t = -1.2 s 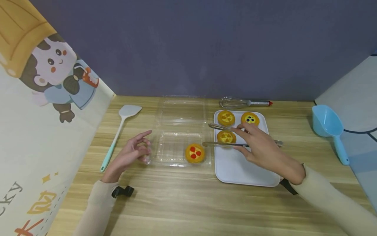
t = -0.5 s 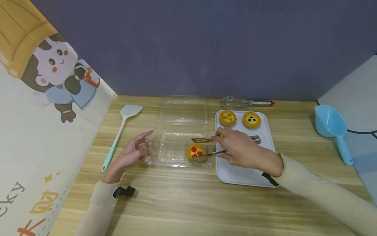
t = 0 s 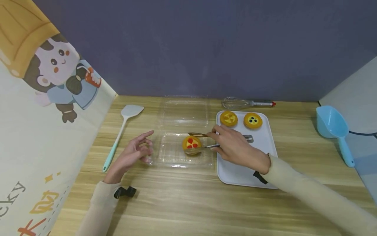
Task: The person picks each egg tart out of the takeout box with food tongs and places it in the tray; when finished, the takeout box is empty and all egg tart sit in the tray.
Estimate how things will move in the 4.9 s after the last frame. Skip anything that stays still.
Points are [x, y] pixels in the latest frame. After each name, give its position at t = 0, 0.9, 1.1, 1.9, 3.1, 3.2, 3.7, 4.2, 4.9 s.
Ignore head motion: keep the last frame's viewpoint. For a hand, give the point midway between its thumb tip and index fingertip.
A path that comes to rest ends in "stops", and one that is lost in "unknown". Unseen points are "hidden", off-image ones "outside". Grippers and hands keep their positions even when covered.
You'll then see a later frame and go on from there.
metal food tongs: [216, 142] [212, 141] [210, 141] [210, 141] [227, 137] [234, 138] [270, 144] [286, 154] [287, 156]
egg tart with red topping: [192, 145] [190, 143] [189, 142] [188, 141] [199, 132] [205, 131] [240, 131] [256, 139] [257, 141]
right hand: [211, 144] [208, 143] [207, 142] [206, 142] [220, 138] [227, 138] [263, 142] [280, 151] [281, 154]

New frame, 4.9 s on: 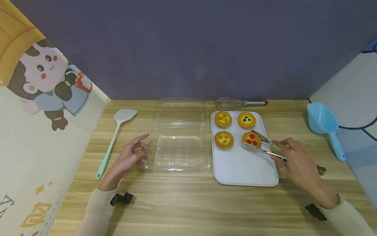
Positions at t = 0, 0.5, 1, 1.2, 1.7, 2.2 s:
metal food tongs: [281, 154] [281, 154] [282, 151] [287, 148] [299, 139] [301, 141]
right hand: [275, 152] [275, 152] [278, 149] [284, 145] [301, 136] [303, 138]

